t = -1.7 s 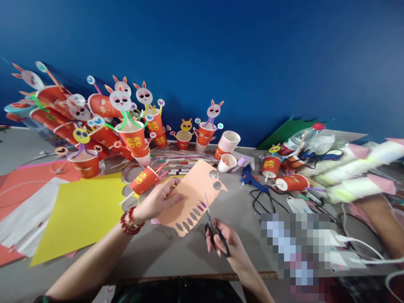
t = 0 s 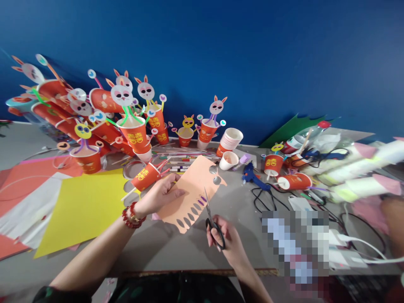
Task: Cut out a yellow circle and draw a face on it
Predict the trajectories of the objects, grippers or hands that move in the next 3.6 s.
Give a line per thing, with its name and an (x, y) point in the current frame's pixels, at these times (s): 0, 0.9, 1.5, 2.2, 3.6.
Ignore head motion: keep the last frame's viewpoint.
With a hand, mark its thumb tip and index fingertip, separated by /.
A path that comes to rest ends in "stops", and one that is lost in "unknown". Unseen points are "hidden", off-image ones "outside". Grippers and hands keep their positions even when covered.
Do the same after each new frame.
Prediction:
black-handled scissors: (211, 222) (213, 225) (213, 227) (214, 229) (218, 231)
right hand: (209, 225)/(212, 235) (212, 233)/(219, 237) (214, 235)/(222, 239) (216, 238)/(222, 239) (216, 242)/(226, 242)

